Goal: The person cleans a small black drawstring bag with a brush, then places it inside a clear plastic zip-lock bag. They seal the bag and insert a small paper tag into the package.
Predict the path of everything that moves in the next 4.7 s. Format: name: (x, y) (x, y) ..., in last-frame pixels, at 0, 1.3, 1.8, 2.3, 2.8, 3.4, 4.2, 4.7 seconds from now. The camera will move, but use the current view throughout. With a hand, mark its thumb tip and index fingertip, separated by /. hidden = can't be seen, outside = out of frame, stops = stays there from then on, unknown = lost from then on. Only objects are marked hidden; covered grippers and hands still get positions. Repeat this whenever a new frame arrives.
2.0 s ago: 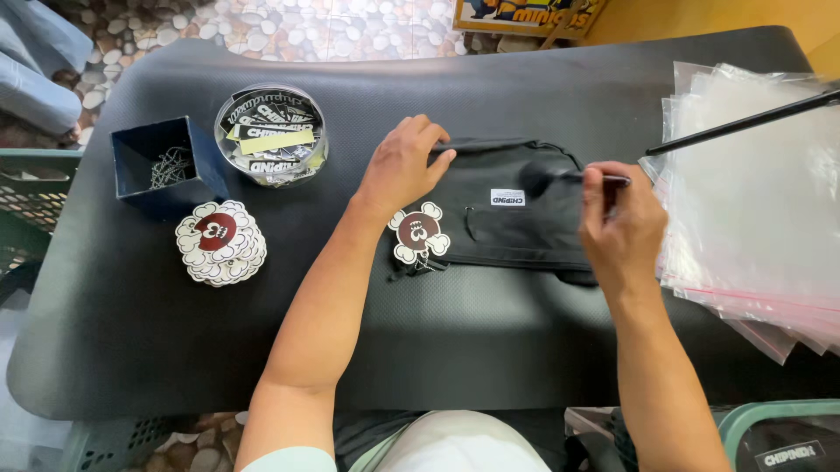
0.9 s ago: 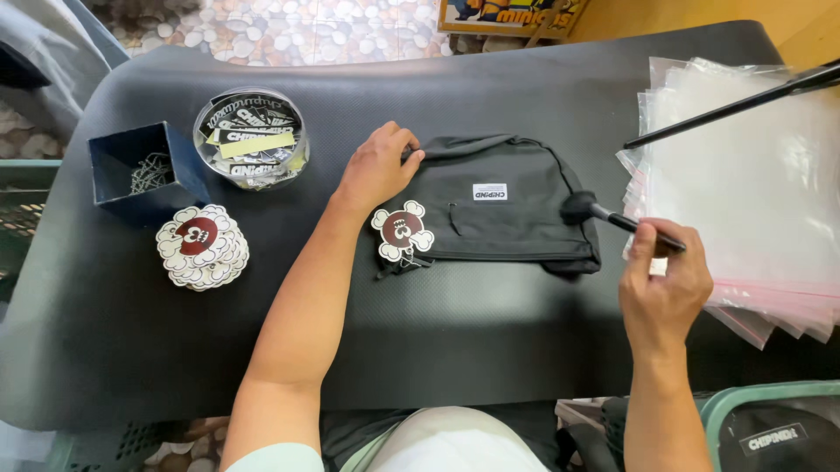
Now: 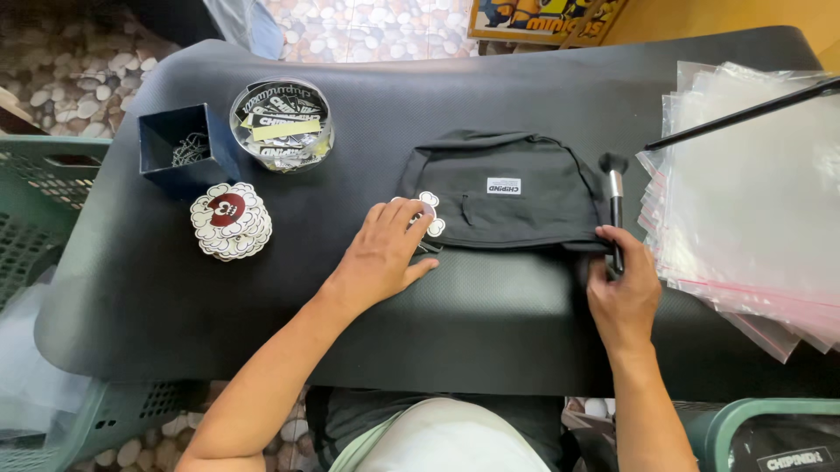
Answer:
small black pouch with skull tag: (503, 191) (451, 201) (446, 199) (448, 199) (452, 199) (453, 199) (463, 202) (471, 202)
black makeup brush: (616, 212) (509, 166) (510, 102) (500, 198) (505, 252) (511, 173) (554, 183) (551, 181)
left hand: (432, 265)/(431, 218) (395, 229)/(399, 217) (391, 227)/(396, 213) (390, 229)/(395, 215) (390, 225)/(393, 214) (390, 223)/(393, 218) (374, 288)/(400, 214) (432, 254)/(440, 225)
right hand: (604, 253)/(607, 230) (544, 158)/(525, 160) (515, 126)/(513, 107) (534, 169)/(517, 180) (552, 205)/(534, 219) (520, 193)/(516, 180) (563, 210)/(557, 195) (561, 210)/(554, 193)

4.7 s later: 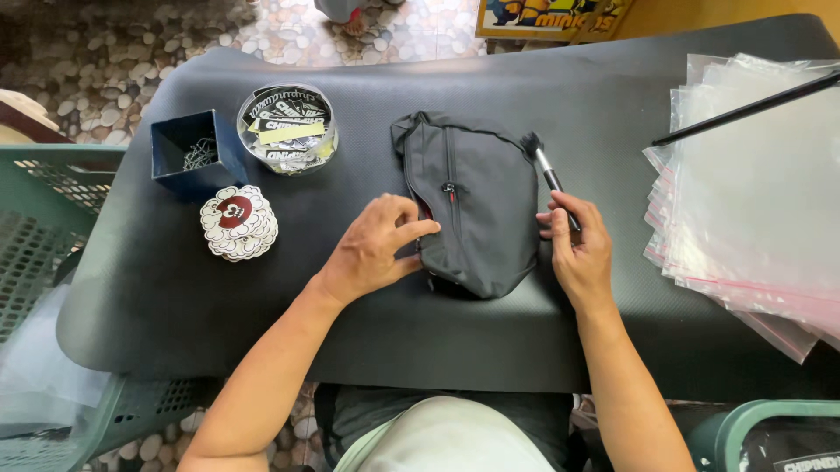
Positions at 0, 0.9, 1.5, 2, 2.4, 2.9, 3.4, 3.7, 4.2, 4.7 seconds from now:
small black pouch with skull tag: (470, 203) (453, 218) stops
black makeup brush: (551, 181) (615, 190) (461, 161) (476, 139) (396, 244) (442, 190) (470, 159) (441, 146) (325, 248) (377, 137)
left hand: (432, 254)/(439, 226) (425, 127)/(406, 129) (408, 142)/(392, 139) (412, 149)/(393, 140) (412, 148)/(393, 140) (412, 148)/(393, 139) (413, 148)/(396, 140) (410, 148)/(393, 141) (412, 147)/(396, 140) (420, 149)/(400, 139)
right hand: (561, 210)/(555, 193) (621, 208)/(616, 197) (518, 176)/(518, 153) (525, 152)/(527, 138) (500, 246)/(487, 246) (553, 200)/(541, 198) (552, 162)/(543, 163) (543, 156)/(533, 157) (465, 227)/(459, 247) (496, 142)/(485, 130)

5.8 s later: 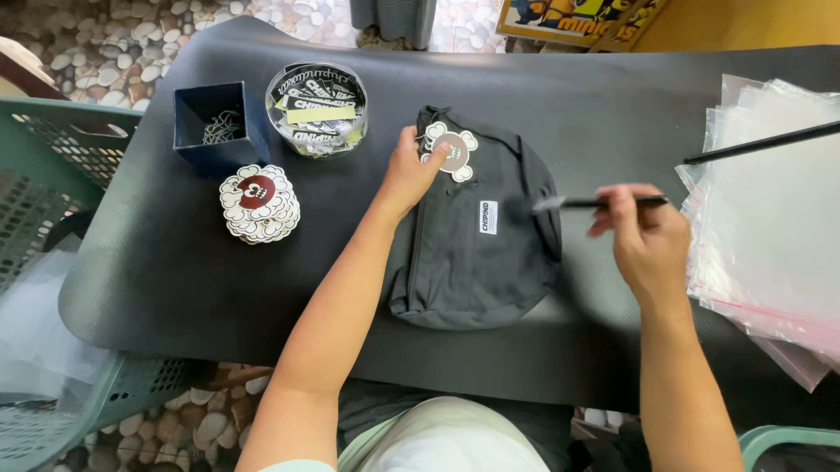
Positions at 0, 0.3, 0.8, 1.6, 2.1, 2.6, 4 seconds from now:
small black pouch with skull tag: (474, 222) (473, 222) (476, 222) (481, 239) (479, 241) (483, 245) (483, 251)
black makeup brush: (584, 203) (596, 208) (671, 200) (678, 204) stops
clear plastic zip-lock bag: hidden hidden hidden (838, 216) (828, 218) (726, 258) (486, 147)
left hand: (449, 146)/(427, 132) (445, 146)/(425, 129) (445, 146)/(425, 131) (456, 157)/(441, 141) (452, 158)/(437, 144) (458, 171)/(429, 158) (422, 119)/(423, 125)
right hand: (623, 193)/(603, 198) (608, 206)/(597, 205) (650, 228)/(651, 203) (713, 292)/(723, 284) (774, 282)/(779, 281) (663, 166)/(670, 168) (562, 261)/(587, 245)

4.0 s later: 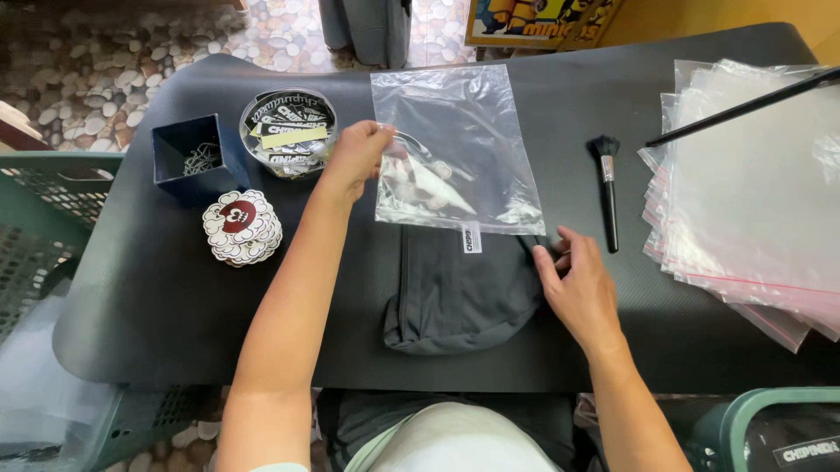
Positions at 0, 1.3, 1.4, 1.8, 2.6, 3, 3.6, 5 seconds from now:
small black pouch with skull tag: (462, 249) (555, 331) (555, 331) (556, 329) (552, 325) (550, 329) (491, 297) (472, 182)
clear plastic zip-lock bag: (455, 149) (461, 149) (462, 150) (456, 140) (466, 138) (468, 138) (472, 146) (468, 148)
left hand: (391, 129)/(393, 135) (464, 235)/(452, 200) (462, 237)/(454, 224) (451, 184)/(447, 186) (475, 205)/(475, 206) (477, 206)/(477, 204) (471, 218)/(471, 226) (463, 236)/(459, 229)
right hand: (537, 250)/(561, 233) (622, 353)/(625, 334) (619, 354)/(621, 337) (604, 365)/(615, 334) (600, 363)/(609, 335) (598, 361)/(614, 323) (542, 316)/(542, 288) (518, 271)/(544, 239)

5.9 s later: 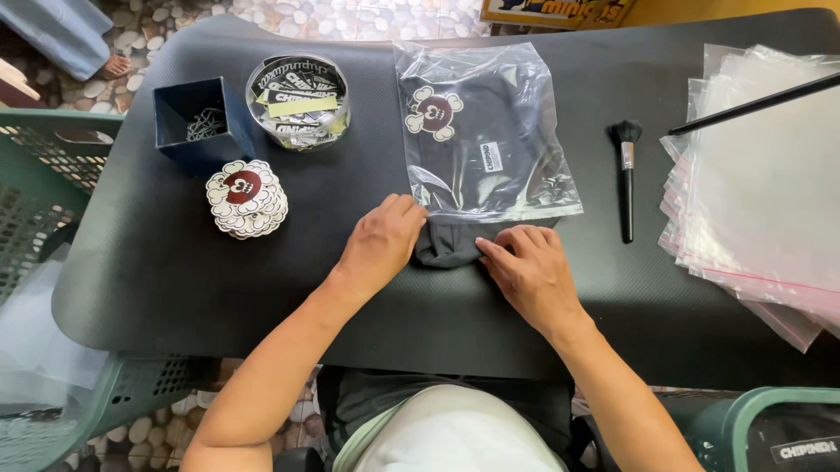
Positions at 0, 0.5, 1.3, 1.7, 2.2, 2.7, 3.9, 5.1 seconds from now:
small black pouch with skull tag: (483, 168) (492, 213) (493, 182) (493, 161) stops
clear plastic zip-lock bag: (486, 134) (493, 171) stops
left hand: (419, 223)/(418, 221) (405, 253)/(407, 272) (416, 250)/(420, 245) (415, 253)/(421, 249) (436, 258)/(448, 240) (429, 250)/(436, 250) (418, 260)/(426, 262) (409, 256)/(409, 265)
right hand: (486, 252)/(481, 243) (490, 303)/(479, 294) (468, 274)/(493, 246) (473, 255)/(483, 214) (515, 259)/(516, 235) (535, 265)/(533, 254) (581, 287)/(599, 241) (580, 269)/(584, 243)

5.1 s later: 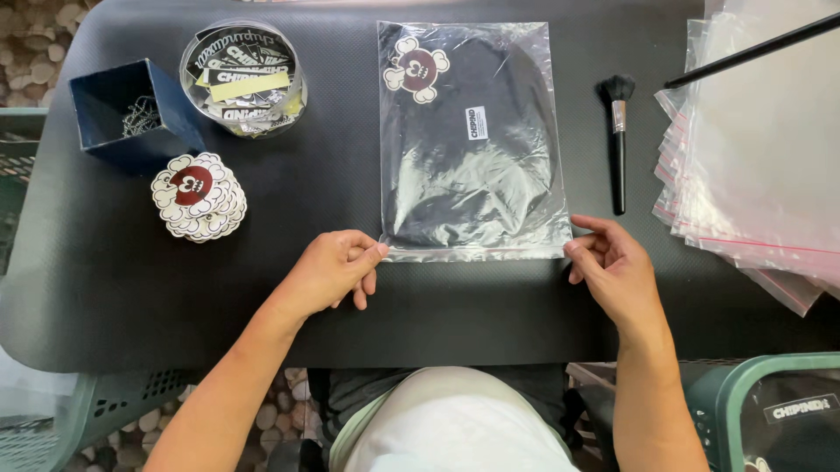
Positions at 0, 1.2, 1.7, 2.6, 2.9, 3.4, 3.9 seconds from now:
left hand: (384, 249)/(386, 258) (378, 250)/(367, 246) (556, 252)/(551, 255) (549, 249)/(541, 260) (548, 249)/(541, 259) (546, 247)/(539, 263) (550, 251)/(545, 253)
right hand: (571, 246)/(575, 217) (574, 247)/(585, 221) (574, 244)/(584, 225) (570, 245)/(577, 214) (568, 247)/(579, 210) (566, 247)/(578, 201) (567, 246)/(581, 197)

